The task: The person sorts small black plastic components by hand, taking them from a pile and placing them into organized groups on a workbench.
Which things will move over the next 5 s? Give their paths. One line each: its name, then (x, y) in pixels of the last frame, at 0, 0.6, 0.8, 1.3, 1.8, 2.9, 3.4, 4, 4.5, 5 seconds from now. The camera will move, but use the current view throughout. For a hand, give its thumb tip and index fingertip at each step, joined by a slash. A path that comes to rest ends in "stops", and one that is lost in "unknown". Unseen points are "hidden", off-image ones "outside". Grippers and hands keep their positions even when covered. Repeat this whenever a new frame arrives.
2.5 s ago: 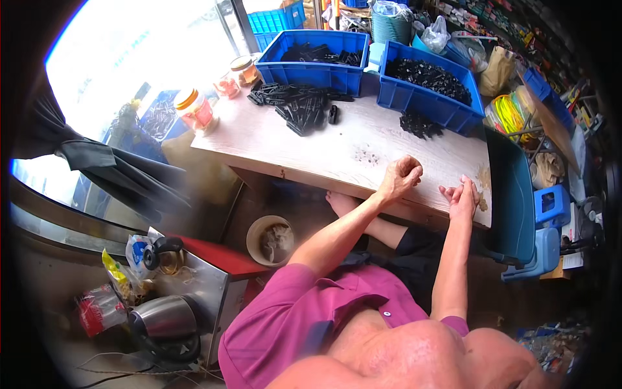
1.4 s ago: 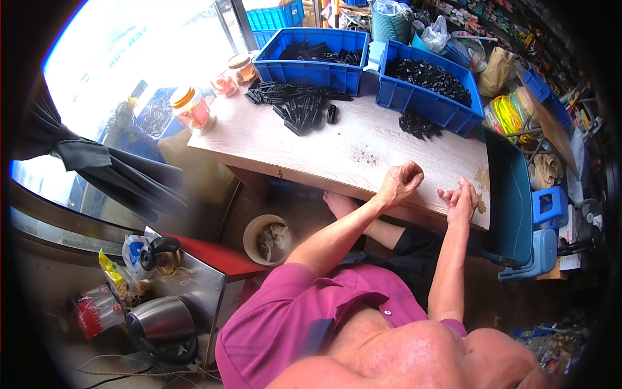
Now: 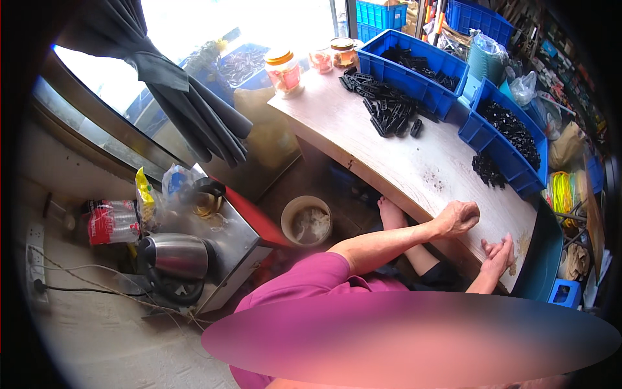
black oblong plastic housing: (416, 127) (416, 127) (416, 127) (416, 127) (416, 127) (416, 127) (416, 127) (416, 127) (416, 127) (435, 148)
left hand: (476, 219)/(475, 216) (476, 219)/(475, 217) (476, 221)/(475, 219) (476, 220)/(475, 219) (477, 224)/(476, 222) (469, 174)/(474, 171) (471, 182)/(473, 177) (482, 212)/(480, 216) (478, 209)/(477, 212) (416, 133)/(411, 127)
right hand: (514, 237)/(508, 240) (512, 233)/(505, 238) (509, 232)/(503, 236) (508, 234)/(502, 238) (510, 238)/(503, 242) (507, 234)/(500, 239) (505, 233)/(500, 238) (487, 214)/(485, 214) (485, 216)/(484, 214) (490, 218)/(488, 217)

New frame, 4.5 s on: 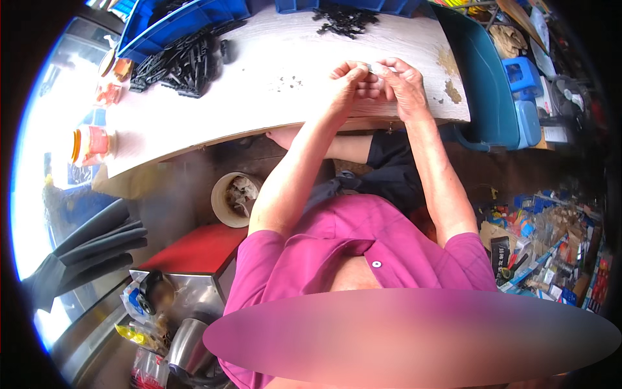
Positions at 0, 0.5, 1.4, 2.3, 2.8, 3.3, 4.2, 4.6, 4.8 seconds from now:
black oblong plastic housing: (225, 52) (262, 50) (337, 58) (355, 68) (360, 73) (358, 73) hidden hidden hidden
small black plastic clip: (370, 68) (376, 65) (380, 57) (365, 63) hidden hidden hidden hidden hidden
small black plastic clip: hidden hidden hidden hidden hidden hidden (336, 39) (356, 59) (358, 65)
left hand: (364, 66)/(367, 69) (233, 53)/(223, 52) (337, 61)/(333, 54) (366, 69)/(364, 66) (356, 60)/(358, 66) (351, 61)/(355, 63) (331, 41)/(332, 43) (349, 57)/(350, 60) (350, 61)/(353, 64)
right hand: (379, 66)/(376, 65) (387, 63)/(385, 64) (392, 56)/(389, 56) (373, 62)/(372, 61) (368, 61)/(368, 63) (363, 60)/(367, 74) (398, 53)/(394, 52) (364, 59)/(361, 57) (365, 61)/(364, 63)

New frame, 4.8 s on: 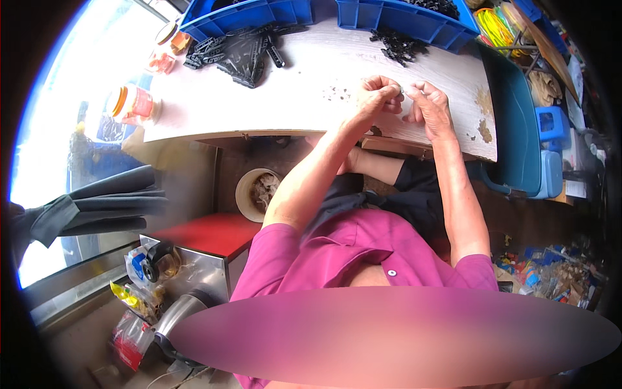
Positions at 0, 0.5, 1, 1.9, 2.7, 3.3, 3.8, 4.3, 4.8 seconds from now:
black oblong plastic housing: (276, 56) (287, 51) (297, 46) (354, 77) (370, 95) (377, 87) (404, 90) (406, 94) (402, 86)
left hand: (396, 85)/(398, 89) (284, 63)/(279, 57) (304, 71)/(299, 46) (359, 82)/(352, 72) (369, 95)/(360, 88) (374, 91)/(370, 84) (406, 94)/(407, 89) (402, 84)/(405, 88) (394, 81)/(396, 84)

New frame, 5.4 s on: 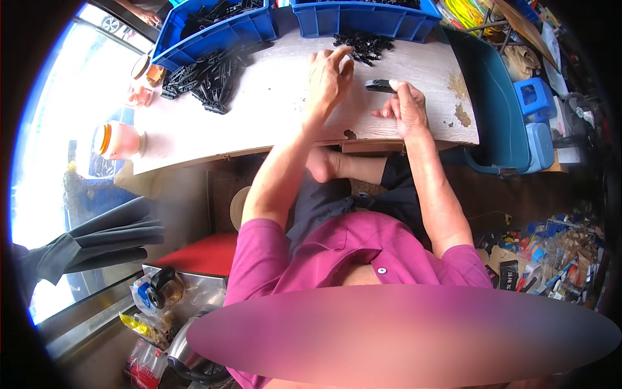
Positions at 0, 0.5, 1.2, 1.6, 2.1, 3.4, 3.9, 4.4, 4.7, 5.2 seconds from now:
black oblong plastic housing: hidden hidden hidden hidden (274, 82) (323, 102) (338, 95) (367, 96) stops
small black plastic clip: hidden (348, 57) (371, 88) (374, 89) (375, 85) (370, 90) (373, 86) (376, 90) hidden hidden
left hand: (350, 63)/(351, 50) (345, 59)/(345, 57) (366, 85)/(364, 88) (235, 93)/(224, 89) (276, 89)/(268, 83) (317, 104)/(316, 95) (336, 103)/(330, 96) (374, 100)/(372, 95) (373, 95)/(372, 93) (361, 94)/(363, 94)
right hand: (394, 81)/(390, 93) (464, 78)/(455, 81) (377, 88)/(376, 88) (382, 85)/(381, 87) (386, 82)/(383, 83) (380, 92)/(378, 89) (383, 88)/(380, 85) (383, 90)/(380, 87) (382, 91)/(380, 88) (371, 87)/(378, 101)

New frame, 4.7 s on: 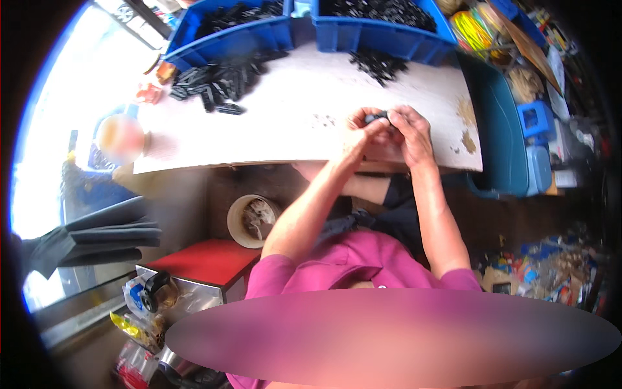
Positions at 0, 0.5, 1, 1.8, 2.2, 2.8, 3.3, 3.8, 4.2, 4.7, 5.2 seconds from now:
black oblong plastic housing: (230, 109) (230, 109) (230, 109) (230, 109) (230, 109) (230, 109) (232, 111) (250, 110) (276, 120) (304, 116) (331, 114)
left hand: (385, 119)/(384, 116) (373, 116)/(375, 116) (372, 108)/(373, 108) (354, 75)/(352, 68) (382, 104)/(382, 107) (376, 104)/(376, 106) (228, 110)/(229, 99) (246, 110)/(240, 113) (281, 127)/(273, 124) (311, 122)/(304, 120) (330, 124)/(324, 115)
right hand: (394, 115)/(391, 112) (384, 111)/(389, 125) (395, 107)/(398, 121) (442, 105)/(437, 109) (394, 104)/(391, 102) (393, 108)/(389, 105) (395, 109)/(394, 108) (396, 109)/(395, 110) stops

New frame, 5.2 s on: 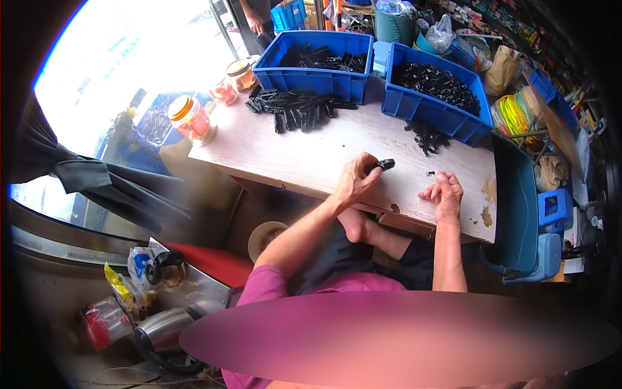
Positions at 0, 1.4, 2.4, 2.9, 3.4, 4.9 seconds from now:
black oblong plastic housing: (382, 165) (416, 180) (438, 176) hidden hidden hidden
left hand: (378, 174)/(375, 165) (411, 172)/(412, 172) (413, 170)/(415, 173) (408, 173)/(409, 167) (326, 99)/(321, 89) (402, 159)/(404, 160)
right hand: (437, 174)/(436, 176) (422, 172)/(419, 184) (450, 173)/(443, 186) (476, 179)/(471, 183) (446, 169)/(445, 174) (416, 159)/(408, 166)

